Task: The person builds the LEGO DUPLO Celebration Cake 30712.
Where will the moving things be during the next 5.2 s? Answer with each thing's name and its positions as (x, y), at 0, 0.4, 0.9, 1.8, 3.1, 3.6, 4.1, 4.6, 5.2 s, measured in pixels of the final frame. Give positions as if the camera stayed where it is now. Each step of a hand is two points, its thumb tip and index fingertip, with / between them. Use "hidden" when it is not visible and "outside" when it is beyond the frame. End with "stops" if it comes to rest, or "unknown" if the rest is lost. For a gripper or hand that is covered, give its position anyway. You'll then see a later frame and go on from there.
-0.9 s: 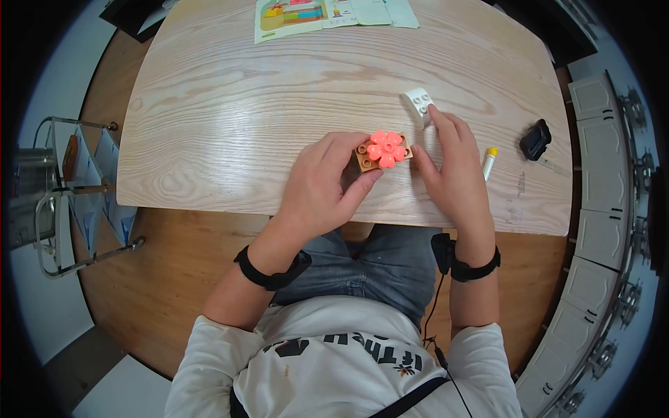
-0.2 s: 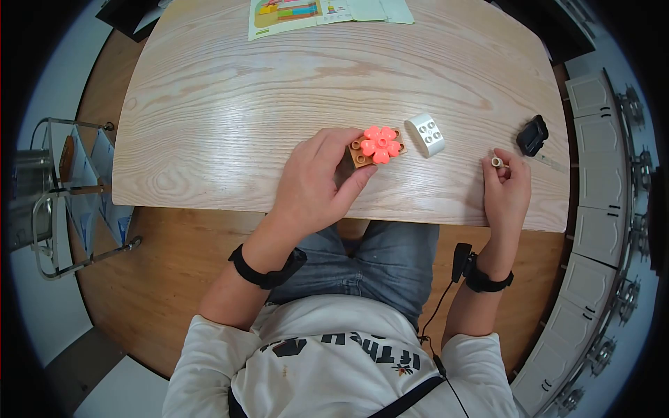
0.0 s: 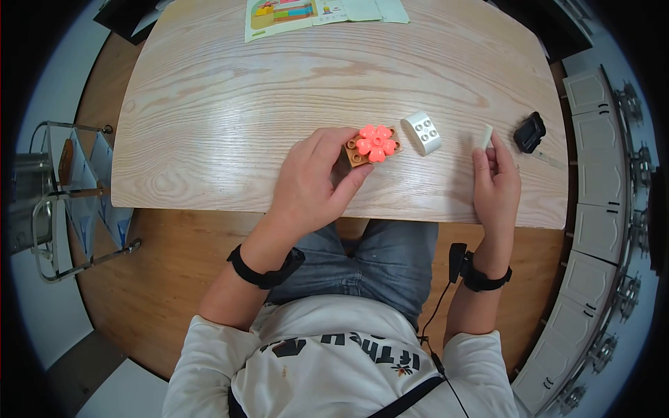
white rounded DUPLO brick: (421, 133) (421, 133) (421, 133) (430, 138) (481, 135) (486, 139) stops
white toy candle with yellow flame: (485, 139) (452, 136) (446, 130) (456, 133) (502, 133) (504, 137) stops
right hand: (474, 150)/(479, 137) (446, 134)/(456, 127) (437, 124)/(446, 123) (442, 118)/(449, 127) (475, 144)/(489, 140) (481, 144)/(499, 141) (482, 144)/(510, 133) (493, 150)/(517, 136) (450, 170)/(457, 191)

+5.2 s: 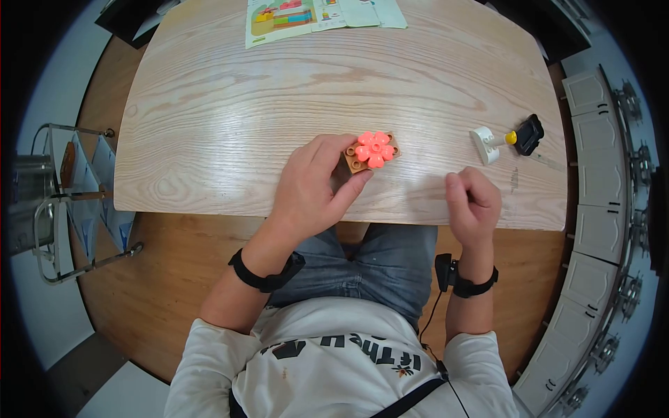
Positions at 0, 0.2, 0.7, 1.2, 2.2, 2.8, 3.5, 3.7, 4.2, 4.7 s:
left hand: (363, 174)/(354, 139) (364, 175)/(354, 141) (354, 171)/(347, 139) (355, 170)/(349, 137) (356, 178)/(354, 139) (344, 180)/(316, 127) (513, 365)/(569, 151) (526, 360)/(582, 154) (545, 351)/(598, 165) (565, 332)/(602, 154)
right hand: (448, 174)/(455, 195) (418, 171)/(435, 193) (392, 174)/(410, 193) (390, 180)/(405, 194) (391, 181)/(405, 200) (413, 184)/(420, 201) (519, 320)/(524, 316) (514, 323)/(519, 317) (512, 334)/(519, 325) (526, 338)/(536, 323)

